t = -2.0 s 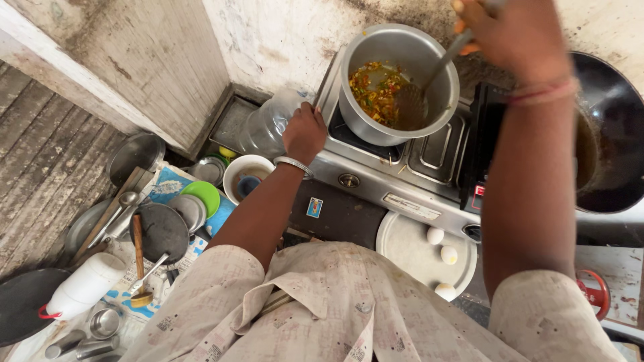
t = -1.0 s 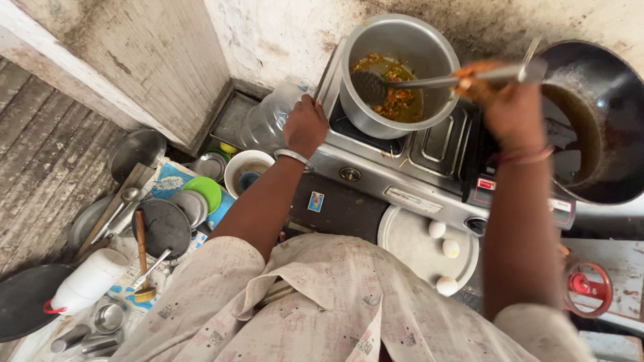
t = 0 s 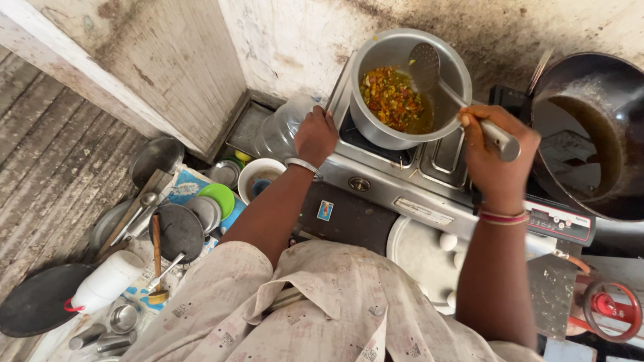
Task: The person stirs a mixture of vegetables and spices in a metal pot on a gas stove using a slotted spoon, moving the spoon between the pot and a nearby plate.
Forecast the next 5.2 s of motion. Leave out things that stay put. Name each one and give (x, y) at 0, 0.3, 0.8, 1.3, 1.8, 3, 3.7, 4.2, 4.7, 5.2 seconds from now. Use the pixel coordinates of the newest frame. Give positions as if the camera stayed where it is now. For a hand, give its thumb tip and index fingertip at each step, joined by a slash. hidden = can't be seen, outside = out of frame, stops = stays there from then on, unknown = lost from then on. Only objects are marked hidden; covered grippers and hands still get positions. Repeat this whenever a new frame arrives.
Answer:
long metal slotted spoon: (458, 101) (426, 99) (456, 118) (460, 118) (469, 119) (452, 124) (462, 122) (458, 117) (446, 128) (456, 125)
right hand: (471, 114)/(471, 108) (427, 114)/(424, 109) (476, 134)/(463, 128) (474, 134)/(470, 135) (483, 143)/(481, 142) (459, 143)/(459, 135) (470, 140)/(469, 134) (464, 135)/(463, 130) (451, 147)/(449, 142) (466, 146)/(463, 139)

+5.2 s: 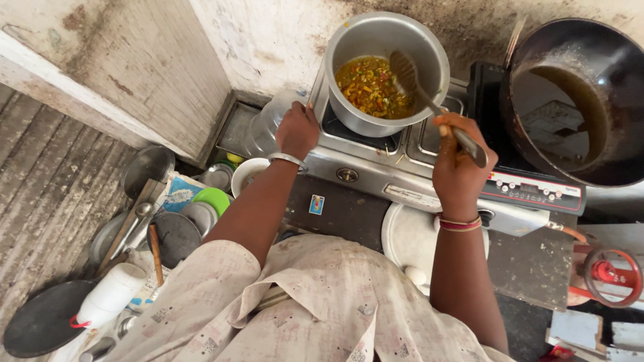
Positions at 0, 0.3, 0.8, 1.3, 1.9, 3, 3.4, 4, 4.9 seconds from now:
long metal slotted spoon: (433, 107) (419, 111) (422, 109) (395, 106) (393, 101) (394, 96) (388, 75) (411, 43) hidden
right hand: (444, 127)/(441, 121) (426, 130)/(426, 127) (436, 126)/(433, 122) (411, 126)/(411, 118) (417, 123)/(410, 111) (416, 105)/(416, 100) (413, 107)/(393, 95) (428, 26)/(427, 32) unknown

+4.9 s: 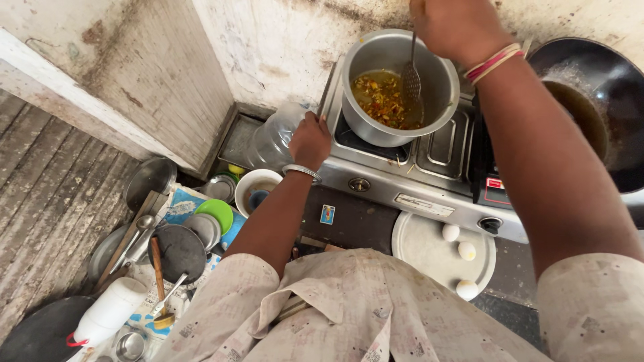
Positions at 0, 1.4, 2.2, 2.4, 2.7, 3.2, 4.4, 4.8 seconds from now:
long metal slotted spoon: hidden (432, 78) (430, 96) (403, 105) (456, 96) (426, 109) (424, 103) (415, 102)

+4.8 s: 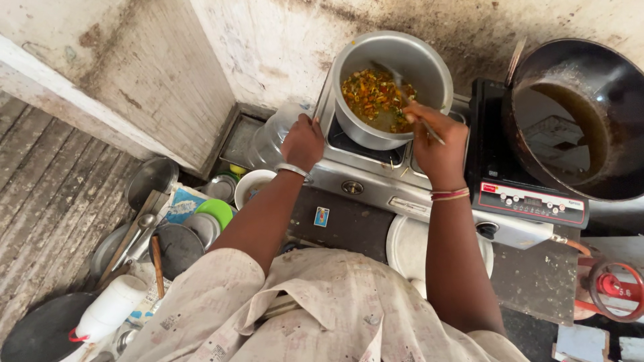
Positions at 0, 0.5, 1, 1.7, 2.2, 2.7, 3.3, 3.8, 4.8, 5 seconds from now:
long metal slotted spoon: (409, 101) (404, 109) (401, 118) (423, 116) (399, 126) (414, 118) (404, 135) (428, 113) (403, 126) (402, 127)
right hand: (415, 116)/(415, 106) (419, 120)/(419, 114) (423, 125)/(424, 119) (438, 127)/(438, 122) (414, 137)/(413, 129) (428, 143)/(422, 134) (425, 154)/(417, 143) (440, 128)/(438, 121) (420, 143)/(416, 130) (419, 144)/(414, 132)

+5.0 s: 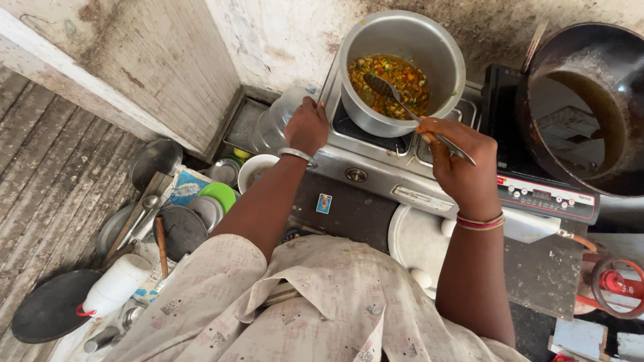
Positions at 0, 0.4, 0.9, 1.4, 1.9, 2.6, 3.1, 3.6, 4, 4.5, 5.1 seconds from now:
long metal slotted spoon: (413, 115) (413, 117) (411, 115) (396, 94) (434, 95) (418, 110) (416, 107) (415, 104) (409, 101) (410, 98) (417, 99)
right hand: (430, 133)/(425, 119) (428, 134)/(425, 122) (424, 133)/(418, 118) (409, 107)/(401, 95) (448, 112)/(443, 101) (433, 126)/(428, 112) (428, 121)/(422, 108) (427, 119)/(421, 105) (411, 112)/(414, 106) (415, 105)/(419, 101) (422, 106)/(424, 102)

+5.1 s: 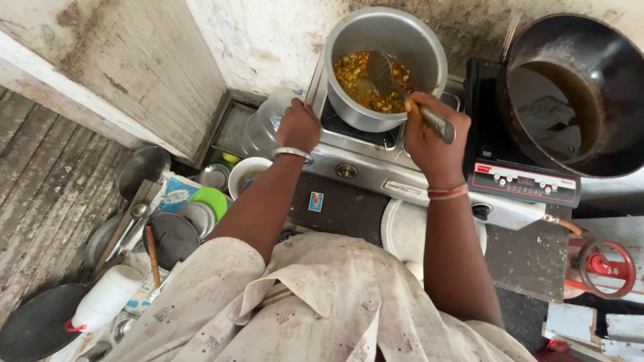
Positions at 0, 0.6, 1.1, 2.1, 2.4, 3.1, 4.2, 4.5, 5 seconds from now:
long metal slotted spoon: (404, 95) (432, 89) (376, 93) (396, 76) (415, 65) (393, 38) (405, 70) (410, 61) (416, 72)
right hand: (409, 102)/(411, 98) (435, 105)/(436, 98) (392, 107)/(385, 99) (402, 87)/(399, 78) (422, 73)/(416, 69) (398, 34)/(396, 36) (412, 68)/(402, 71) (423, 54)/(419, 56) (423, 72)/(416, 70)

